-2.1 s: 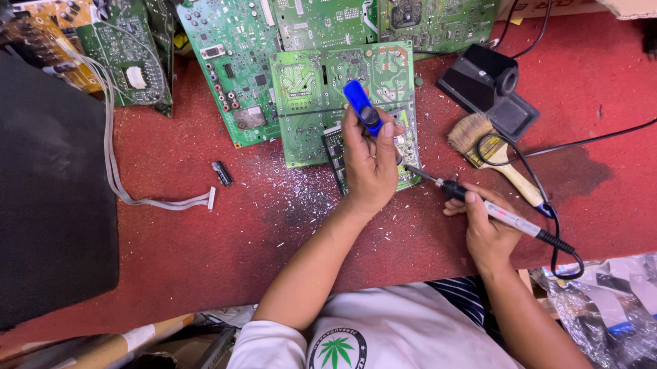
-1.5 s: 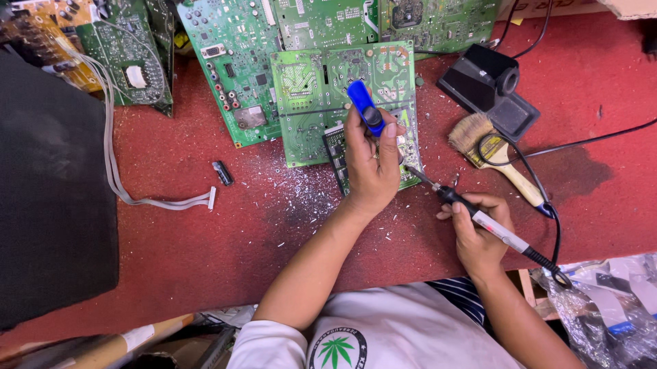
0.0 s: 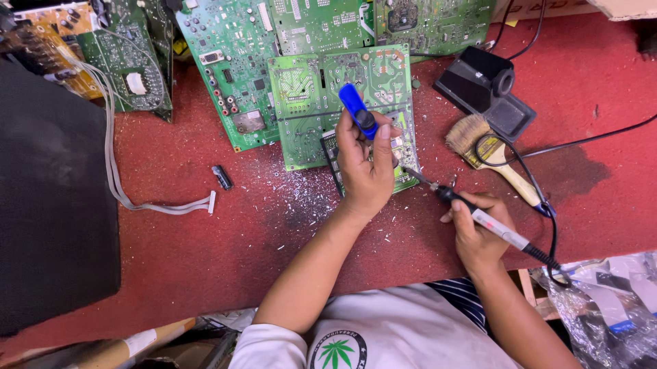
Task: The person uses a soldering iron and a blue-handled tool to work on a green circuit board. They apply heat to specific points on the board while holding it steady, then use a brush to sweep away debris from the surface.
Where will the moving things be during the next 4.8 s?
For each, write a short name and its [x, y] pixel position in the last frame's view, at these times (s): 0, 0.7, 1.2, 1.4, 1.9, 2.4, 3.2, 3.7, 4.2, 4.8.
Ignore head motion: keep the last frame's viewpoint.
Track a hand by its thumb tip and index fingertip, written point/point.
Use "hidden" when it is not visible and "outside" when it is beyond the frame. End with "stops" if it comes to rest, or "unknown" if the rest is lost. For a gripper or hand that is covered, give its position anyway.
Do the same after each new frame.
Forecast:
soldering iron with white and black handle: [476, 214] [479, 207] [489, 161] [489, 171] [470, 221] [472, 223] [471, 223] [472, 221] [459, 232] [465, 227]
right hand: [457, 201]/[465, 193] [454, 198]/[462, 189] [464, 162]/[467, 155] [464, 166]/[469, 164] [448, 212]/[459, 200] [448, 213]/[458, 203] [448, 214]/[458, 203] [448, 211]/[459, 201] [439, 217]/[445, 210] [443, 212]/[452, 203]

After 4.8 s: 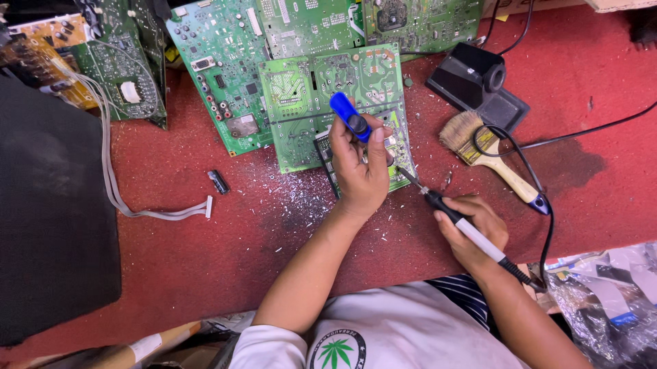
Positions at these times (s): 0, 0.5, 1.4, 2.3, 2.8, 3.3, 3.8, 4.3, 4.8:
soldering iron with white and black handle: [460, 223] [458, 225] [462, 221] [465, 219] [490, 212] [473, 212] [475, 209] [479, 205] [477, 204]
blue and silver desoldering pump: [362, 130] [362, 130] [361, 131] [368, 133] [440, 159] [268, 175] [286, 158] [343, 144] [348, 146]
left hand: [376, 134]/[351, 105] [377, 134]/[352, 106] [375, 135]/[350, 108] [382, 137]/[359, 108] [444, 165]/[445, 141] [234, 174]/[292, 175] [266, 153]/[260, 126] [336, 146]/[338, 119] [344, 147]/[344, 121]
right hand: [437, 210]/[446, 200] [435, 211]/[444, 203] [439, 208]/[448, 199] [440, 207]/[449, 197] [469, 201]/[477, 191] [450, 201]/[462, 189] [450, 201]/[461, 187] stops

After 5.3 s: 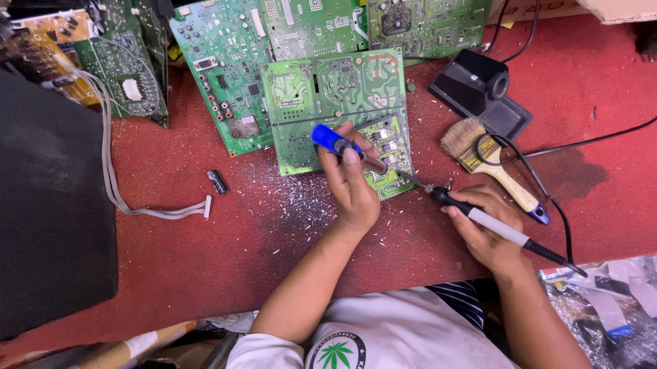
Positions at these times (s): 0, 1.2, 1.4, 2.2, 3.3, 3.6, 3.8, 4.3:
soldering iron with white and black handle: [473, 213] [472, 201] [476, 199] [483, 195] [481, 208] stops
blue and silver desoldering pump: [350, 151] [353, 149] [354, 149] [366, 148] [292, 164] [318, 153] [347, 142] [354, 141]
left hand: [350, 153]/[350, 125] [368, 152]/[354, 125] [370, 150]/[357, 125] [378, 152]/[365, 125] [284, 154]/[275, 127] [304, 145]/[303, 118] [340, 139]/[342, 113] [351, 141]/[350, 114]
right hand: [447, 208]/[453, 196] [443, 198]/[452, 182] [447, 194]/[457, 179] [457, 195]/[458, 180] [460, 199]/[464, 185] stops

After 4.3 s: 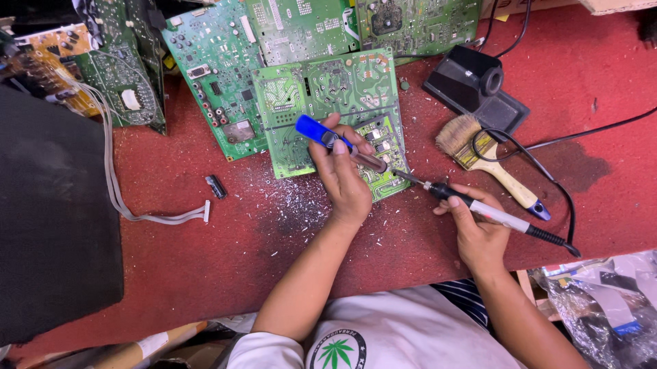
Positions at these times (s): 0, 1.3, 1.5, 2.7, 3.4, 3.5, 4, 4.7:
soldering iron with white and black handle: [474, 205] [471, 209] [474, 202] [483, 173] [481, 180] [480, 182] [476, 188] [468, 202]
left hand: [339, 145]/[338, 118] [347, 151]/[343, 124] [346, 151]/[344, 124] [353, 154]/[351, 127] [352, 154]/[350, 126] [353, 154]/[351, 126] [353, 154]/[350, 126] [361, 153]/[346, 125]
right hand: [450, 197]/[455, 184] [443, 203]/[448, 190] [446, 196]/[450, 184] [465, 164]/[462, 163] [451, 174]/[452, 169] [451, 178]/[453, 169] [445, 184]/[451, 176] [437, 193]/[444, 183]

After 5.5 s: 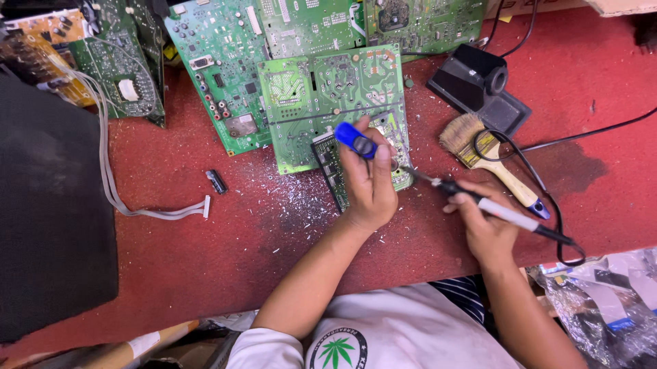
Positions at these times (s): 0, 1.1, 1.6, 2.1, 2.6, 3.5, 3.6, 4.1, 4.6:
soldering iron with white and black handle: [483, 203] [503, 200] [496, 204] [508, 205] [518, 204] [483, 211] [476, 212] [471, 213] [468, 220]
blue and silver desoldering pump: [369, 150] [263, 188] [301, 190] [329, 185] [302, 182] [342, 206] stops
small green circuit board with black edge: [363, 162] [363, 162] [365, 162] [394, 166] [359, 153] [362, 163] stops
left hand: [380, 150]/[369, 121] [247, 182]/[224, 154] [347, 174]/[316, 175] [359, 177]/[345, 171] [330, 165]/[317, 170] [379, 206]/[361, 168] stops
right hand: [452, 194]/[456, 183] [486, 186]/[492, 176] [482, 192]/[484, 178] [498, 192]/[497, 180] [514, 192]/[512, 179] [464, 202]/[465, 192] [457, 205]/[459, 194] [453, 206]/[455, 194] [447, 211]/[449, 202]

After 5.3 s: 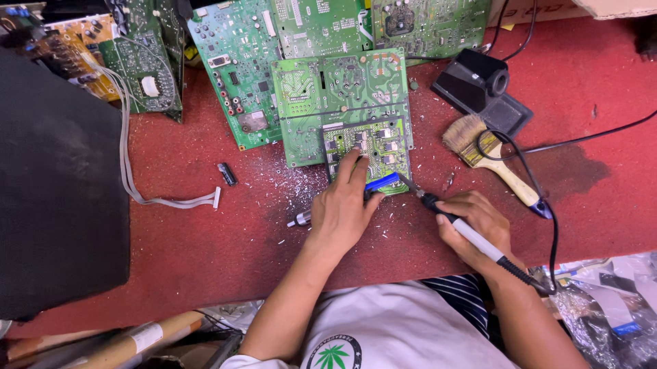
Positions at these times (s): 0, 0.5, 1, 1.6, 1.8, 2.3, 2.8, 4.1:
soldering iron with white and black handle: [458, 223] [463, 219] [459, 225] [461, 223] [461, 223] [468, 217] [473, 206] [484, 193]
blue and silver desoldering pump: [345, 199] [342, 143] [352, 152] [356, 156] [356, 156] [359, 156] [347, 155] [256, 139]
left hand: [381, 199]/[366, 164] [360, 144]/[345, 106] [363, 146]/[348, 117] [368, 151]/[353, 122] [368, 151]/[352, 120] [368, 151]/[354, 121] [359, 150]/[343, 122] [234, 127]/[228, 107]
right hand: [437, 214]/[438, 206] [445, 209]/[445, 201] [439, 214]/[441, 207] [443, 212]/[443, 206] [443, 212]/[443, 204] [449, 208]/[452, 199] [447, 196]/[446, 191] [479, 183]/[470, 174]

